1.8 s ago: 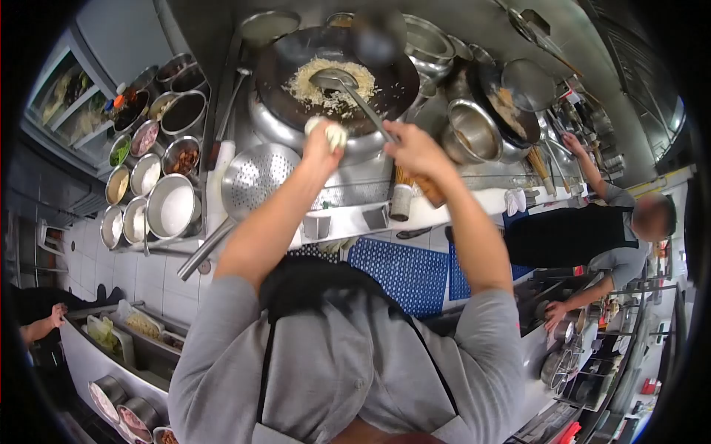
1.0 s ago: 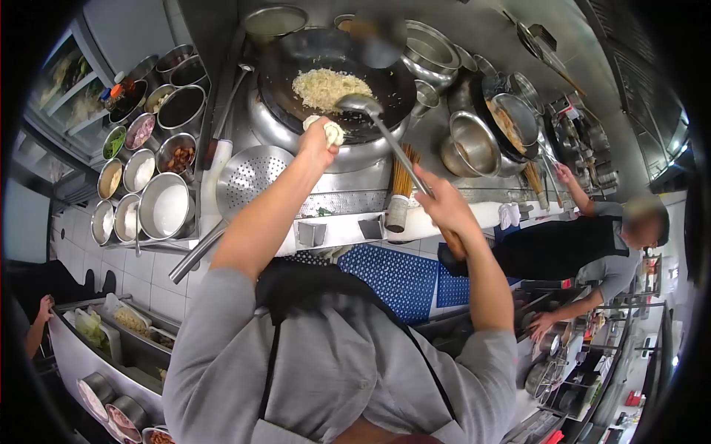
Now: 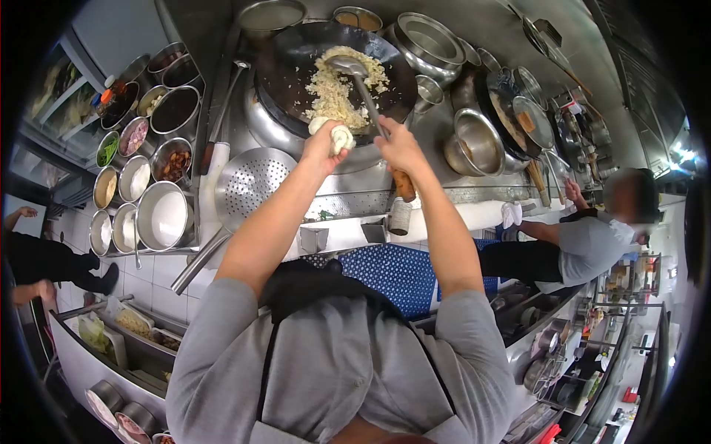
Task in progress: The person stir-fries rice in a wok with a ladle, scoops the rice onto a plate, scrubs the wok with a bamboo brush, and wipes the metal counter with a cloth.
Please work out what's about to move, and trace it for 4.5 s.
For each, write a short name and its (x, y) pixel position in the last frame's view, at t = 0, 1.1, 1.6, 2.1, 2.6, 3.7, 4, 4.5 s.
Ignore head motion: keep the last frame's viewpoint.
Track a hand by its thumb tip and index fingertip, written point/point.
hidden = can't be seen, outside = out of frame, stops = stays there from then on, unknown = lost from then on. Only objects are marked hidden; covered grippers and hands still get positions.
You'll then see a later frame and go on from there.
black wok: (336, 80) (338, 113) (339, 94) (338, 88) (327, 80) (331, 74) (329, 91) (336, 87)
metal ladle with wooden handle: (375, 118) (399, 152) (405, 167) (384, 139) (395, 94) (420, 64) (404, 58) (416, 59)
white cloth: (336, 133) (318, 193) (332, 143) (328, 143) (316, 129) (321, 134) (337, 144) (332, 142)
left hand: (336, 124)/(342, 127) (325, 173)/(330, 174) (330, 133)/(335, 130) (328, 130)/(331, 131) (318, 118)/(319, 121) (327, 117)/(328, 122) (334, 126)/(340, 128) (331, 127)/(334, 128)
right hand: (379, 145)/(382, 123) (415, 189)/(413, 160) (428, 202)/(421, 172) (397, 170)/(397, 142) (421, 88)/(426, 79) (444, 25)/(448, 46) outside/(452, 4) outside

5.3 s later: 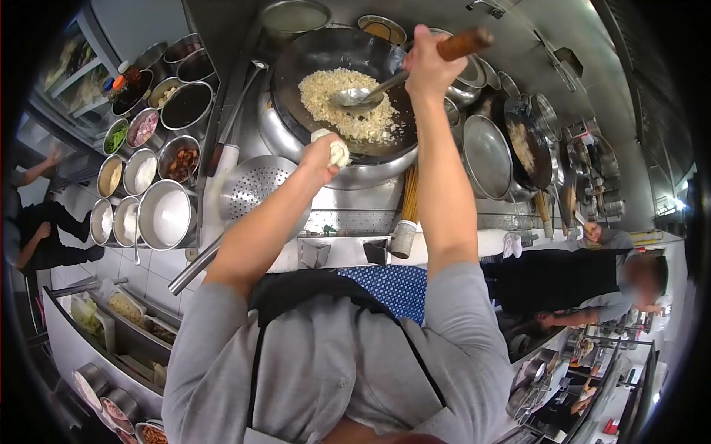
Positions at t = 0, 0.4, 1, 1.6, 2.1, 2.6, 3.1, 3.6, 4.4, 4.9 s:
black wok: (349, 93) (348, 93) (350, 96) (344, 128) (353, 98) (349, 95) (349, 95) (349, 95) (346, 110) (352, 98)
metal ladle with wooden handle: (402, 75) (401, 71) (408, 94) (447, 86) (468, 86) (394, 78) (400, 80) (449, 101) (432, 91) (419, 67)
white cloth: (334, 150) (335, 151) (338, 151) (341, 180) (328, 149) (325, 163) (306, 207) (318, 181) (344, 158) (334, 172)
left hand: (339, 139)/(338, 141) (340, 139)/(340, 143) (339, 138)/(342, 140) (339, 165)/(345, 167) (331, 135)/(332, 139) (334, 148)/(335, 155) (317, 198)/(319, 193) (327, 162)/(331, 169) (341, 143)/(347, 145) (336, 161)/(340, 161)
right hand: (420, 27)/(426, 51) (422, 20)/(430, 45) (435, 60)/(439, 77) outside (517, 15)/(523, 53) (414, 45)/(419, 69) (418, 39)/(423, 57) (480, 53)/(486, 82) (482, 18)/(489, 36) (461, 16)/(464, 29)

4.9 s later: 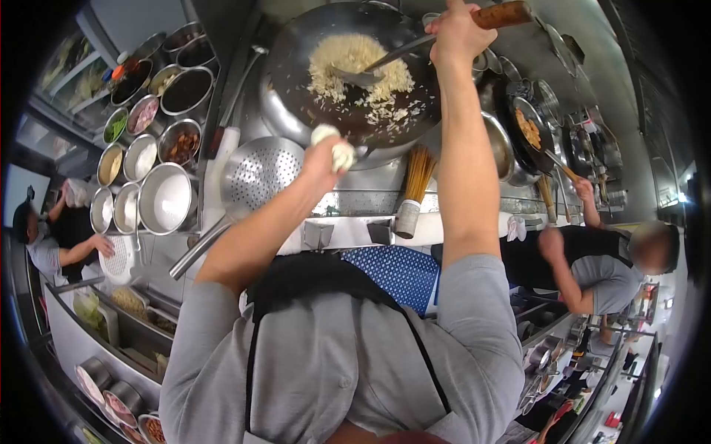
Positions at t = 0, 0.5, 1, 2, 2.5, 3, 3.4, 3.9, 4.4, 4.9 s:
black wok: (353, 75) (348, 70) (352, 71) (352, 71) (352, 71) (352, 71) (352, 71) (352, 71) (358, 75) (356, 98)
metal ladle with wooden handle: (420, 41) (399, 87) (403, 47) (411, 75) (447, 53) (394, 43) (388, 55) (436, 63) (417, 76) (434, 34)
white cloth: (337, 150) (333, 126) (329, 149) (361, 162) (358, 162) (359, 163) (357, 167) (346, 169) (346, 131) (330, 191)
left hand: (339, 138)/(342, 139) (335, 116)/(336, 118) (346, 143)/(341, 144) (356, 171)/(358, 149) (352, 172)/(355, 150) (352, 170)/(355, 148) (354, 173)/(358, 149) (359, 179)/(350, 157) (344, 114)/(351, 121) (328, 177)/(332, 170)
right hand: outside/(463, 4) (420, 67)/(421, 87) outside/(421, 11) (436, 44)/(440, 61) (480, 6)/(486, 21) (400, 1)/(408, 16) (398, 16)/(407, 33) (463, 9)/(469, 26) (454, 50)/(458, 63) outside

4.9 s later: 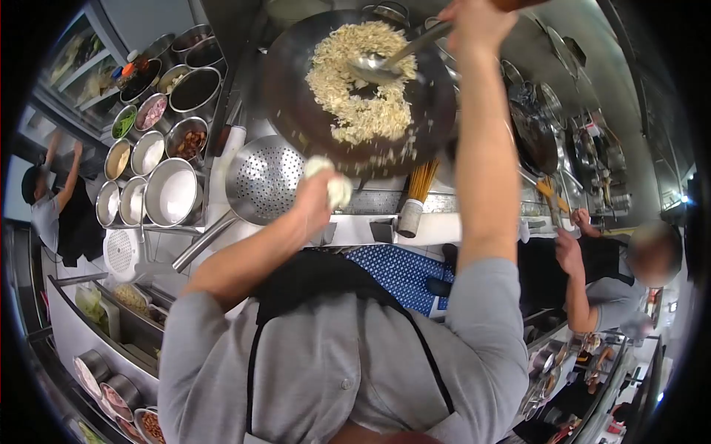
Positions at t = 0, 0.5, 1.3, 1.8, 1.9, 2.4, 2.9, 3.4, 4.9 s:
black wok: (358, 94) (354, 95) (376, 80) (378, 78) (374, 77) (371, 92) (362, 86) (360, 116) (358, 75)
metal ladle with wooden handle: (433, 33) (389, 110) (381, 159) (381, 159) (381, 159) (380, 161) (418, 193) (424, 131) (439, 125)
white cloth: (333, 186) (341, 184) (340, 128) (343, 131) (344, 131) (331, 115) (335, 119) (337, 200) (348, 130)
left hand: (331, 173)/(336, 166) (337, 164)/(342, 160) (340, 113)/(346, 119) (346, 116)/(352, 124) (345, 114)/(352, 121) (336, 100)/(346, 106) (337, 105)/(347, 109) (345, 180)/(349, 175) (351, 118)/(354, 120)
right hand: outside (376, 147)/(380, 135) (377, 240)/(380, 227) (377, 271)/(379, 275) (389, 273)/(390, 284) (368, 190)/(371, 187) (417, 213)/(423, 200) (439, 162)/(439, 141) (463, 162)/(465, 140)

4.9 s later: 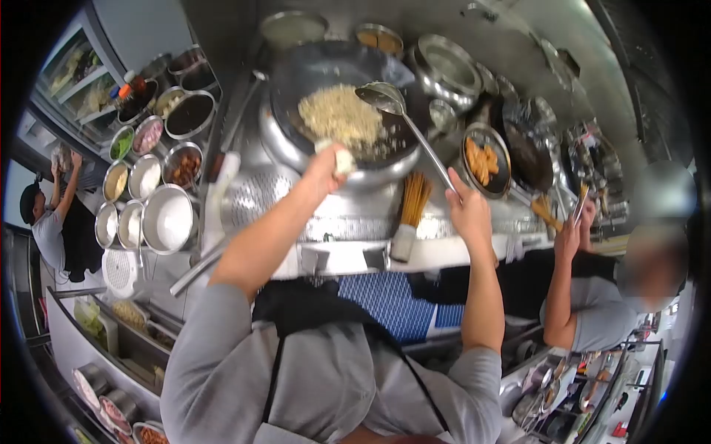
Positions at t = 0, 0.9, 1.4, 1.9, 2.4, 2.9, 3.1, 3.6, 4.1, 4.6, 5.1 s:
black wok: (349, 103) (328, 96) (346, 102) (347, 127) (354, 110) (349, 104) (346, 102) (346, 102) (344, 99) (346, 102) (351, 113)
metal ladle with wooden handle: (430, 153) outside (400, 160) (412, 148) (410, 150) (461, 153) (444, 183) (430, 183) (410, 187) (395, 175) (412, 193)
white cloth: (339, 159) (341, 161) (347, 159) (329, 211) (332, 166) (327, 157) (282, 218) (264, 214) (334, 156) (337, 154) (336, 168)
left hand: (342, 147)/(345, 149) (347, 149)/(346, 153) (349, 145)/(349, 148) (335, 196)/(338, 194) (332, 164)/(334, 166) (330, 138)/(333, 148) (279, 202)/(296, 204) (271, 202)/(282, 202) (337, 139)/(342, 145) (338, 138)/(344, 141) (336, 153)/(341, 154)
right hand: (453, 191)/(455, 168) outside (418, 196)/(419, 175) (429, 179)/(430, 161) (425, 184)/(429, 172) (484, 179)/(484, 161) (469, 213)/(469, 191) (450, 208)/(457, 191) (423, 213)/(432, 208) (411, 192)/(419, 191) (441, 231)/(439, 202)

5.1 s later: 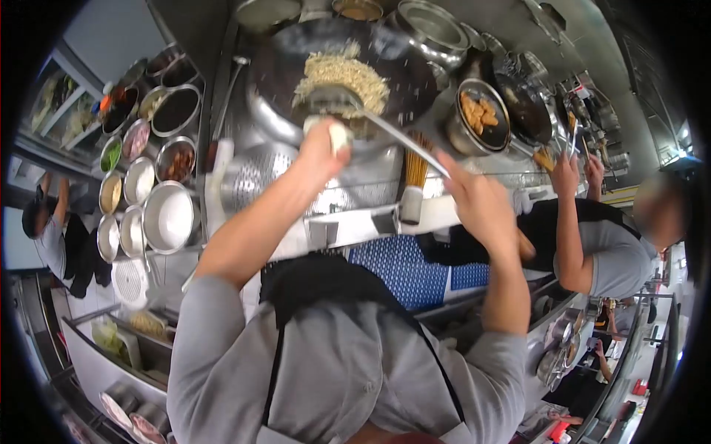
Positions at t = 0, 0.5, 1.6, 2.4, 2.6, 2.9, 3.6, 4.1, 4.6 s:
black wok: (341, 78) (342, 84) (332, 66) (332, 67) (334, 66) (338, 73) (349, 84) (345, 84) (345, 78)
metal ladle with wooden handle: (416, 149) (404, 122) (366, 65) (377, 114) (357, 91) (392, 119) (394, 117) (416, 147) (385, 119)
white cloth: (333, 135) (336, 148) (329, 125) (330, 127) (330, 127) (338, 127) (335, 170) (333, 138) (333, 166)
left hand: (332, 120)/(337, 120) (334, 134)/(337, 131) (332, 112)/(334, 117) (334, 116)/(337, 119) (333, 114)/(336, 118) (336, 113)/(339, 114) (337, 158)/(337, 152) (332, 127)/(334, 129) (334, 151)/(333, 149)
right hand: (452, 183)/(445, 154) (431, 152)/(426, 132) (368, 84)/(373, 68) (390, 143)/(388, 115) (365, 115)/(365, 95) (405, 145)/(401, 119) (400, 147)/(403, 119) (428, 167)/(427, 137) (393, 149)/(394, 121)

